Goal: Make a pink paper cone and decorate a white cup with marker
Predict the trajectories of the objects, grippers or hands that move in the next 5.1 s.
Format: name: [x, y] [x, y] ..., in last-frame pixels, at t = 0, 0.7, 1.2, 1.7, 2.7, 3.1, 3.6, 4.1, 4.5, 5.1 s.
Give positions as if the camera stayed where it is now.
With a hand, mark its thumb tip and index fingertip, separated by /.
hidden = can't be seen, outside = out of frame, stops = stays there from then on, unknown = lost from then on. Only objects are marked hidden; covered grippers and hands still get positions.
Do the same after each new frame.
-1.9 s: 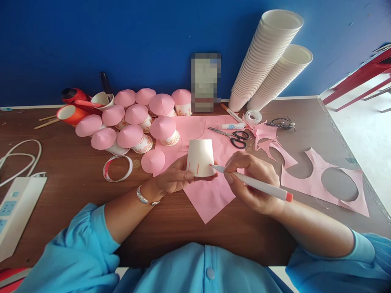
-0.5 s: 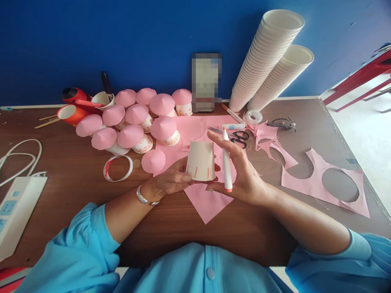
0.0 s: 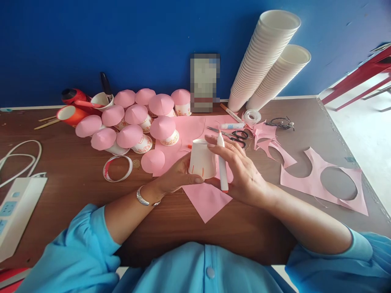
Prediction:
white paper cup with red marks: [202, 160] [198, 155] [197, 155] [196, 153] [189, 145] [193, 150] [195, 153] stops
white marker with red end: [222, 162] [248, 189] [248, 189] [249, 184] [253, 179] [249, 178] [247, 178] stops
left hand: [206, 179]/[215, 154] [201, 174]/[210, 162] [202, 175]/[205, 161] [207, 176]/[203, 155] [168, 141]/[203, 150] [190, 165]/[203, 152] [195, 169]/[205, 151] [199, 169]/[208, 150] [199, 170]/[208, 153] [198, 170]/[206, 159]
right hand: [206, 177]/[207, 146] [224, 178]/[225, 181] [224, 176]/[223, 180] [225, 173]/[224, 174] [226, 173]/[228, 171] [224, 173]/[224, 172] [224, 172]/[223, 173] [222, 172]/[221, 172] stops

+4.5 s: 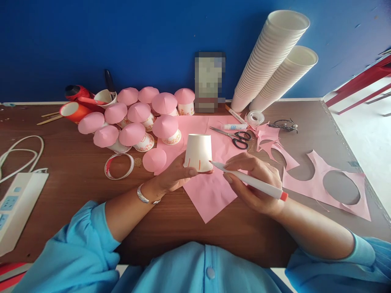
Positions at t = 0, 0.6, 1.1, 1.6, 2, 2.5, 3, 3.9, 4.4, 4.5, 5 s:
white paper cup with red marks: [199, 153] [199, 153] [200, 154] [200, 155] [200, 155] [199, 154] [200, 153] [199, 155] [195, 150] [195, 151] [206, 159]
white marker with red end: [249, 179] [249, 179] [248, 179] [247, 179] [247, 179] [248, 183] [251, 184] [243, 157] [249, 173] [251, 174] [234, 157]
left hand: [202, 170]/[210, 153] [201, 170]/[208, 159] [201, 171]/[209, 161] [201, 173]/[209, 162] [201, 173]/[209, 162] [201, 170]/[215, 152] [201, 171]/[213, 152] [213, 182]/[201, 150] [202, 176]/[203, 157] [205, 175]/[203, 157] [215, 183]/[205, 143]
right hand: [226, 173]/[224, 173] [225, 173]/[223, 172] [224, 173]/[223, 172] [224, 172]/[225, 171] [224, 172]/[224, 172] [225, 175]/[225, 179] [227, 175]/[227, 179] [228, 162]/[229, 145] [230, 169]/[224, 154] [233, 168]/[225, 154] [225, 159]/[220, 147]

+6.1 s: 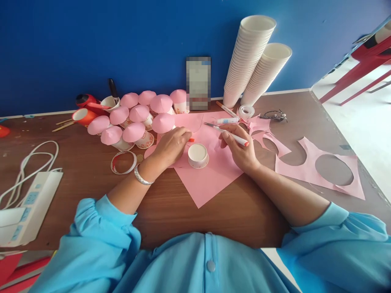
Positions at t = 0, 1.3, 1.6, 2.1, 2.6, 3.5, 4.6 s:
white marker with red end: [231, 136] [238, 153] [227, 165] [223, 170] [227, 156] [224, 163] [223, 164]
left hand: [186, 140]/[191, 140] [182, 132]/[200, 142] [182, 133]/[200, 142] [184, 135]/[199, 142] [185, 135]/[200, 146] [187, 137]/[201, 147] [188, 136]/[201, 148]
right hand: [223, 132]/[219, 130] [223, 149]/[224, 150] [212, 165]/[213, 166] [204, 171]/[205, 170] [210, 157]/[211, 158] [207, 161]/[206, 163] [206, 162]/[205, 164]

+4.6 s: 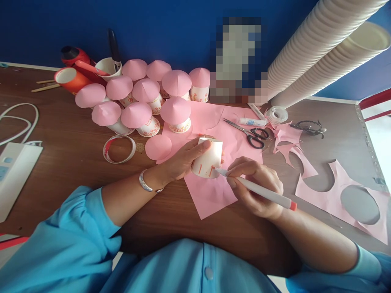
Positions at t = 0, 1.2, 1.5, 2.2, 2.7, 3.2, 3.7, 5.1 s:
white marker with red end: [256, 188] [261, 183] [260, 183] [257, 183] [257, 183] [257, 183] [260, 179] [254, 182]
left hand: [213, 138]/[220, 154] [202, 132]/[219, 137] [203, 133]/[219, 139] [204, 134]/[220, 140] [204, 135]/[221, 139] [204, 135]/[220, 140] [201, 134]/[217, 138] [209, 143]/[218, 145]
right hand: [228, 176]/[230, 181] [233, 171]/[234, 176] [232, 172]/[233, 176] [231, 172]/[231, 176] [230, 171]/[231, 177] [230, 172]/[230, 177] [233, 170]/[235, 172] [228, 173]/[229, 176]

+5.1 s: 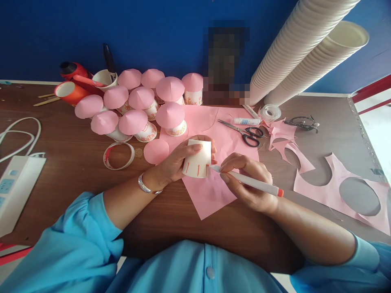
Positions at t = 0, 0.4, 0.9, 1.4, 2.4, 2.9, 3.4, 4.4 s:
white marker with red end: [247, 180] [247, 180] [247, 180] [255, 179] [251, 180] stops
left hand: [202, 145]/[213, 146] [202, 144]/[213, 146] [201, 145]/[212, 144] [199, 144]/[211, 133] [199, 141]/[216, 137] stops

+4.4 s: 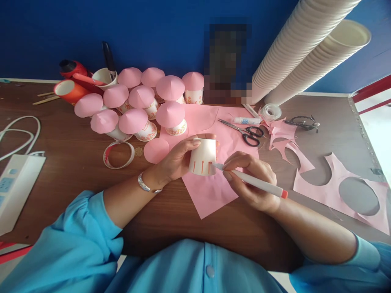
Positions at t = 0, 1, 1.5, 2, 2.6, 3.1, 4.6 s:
left hand: [200, 141]/[216, 138] [200, 143]/[207, 130] [204, 147]/[211, 133] [205, 149]/[212, 135] [206, 150]/[213, 136] [205, 150]/[212, 137] [198, 145]/[211, 134]

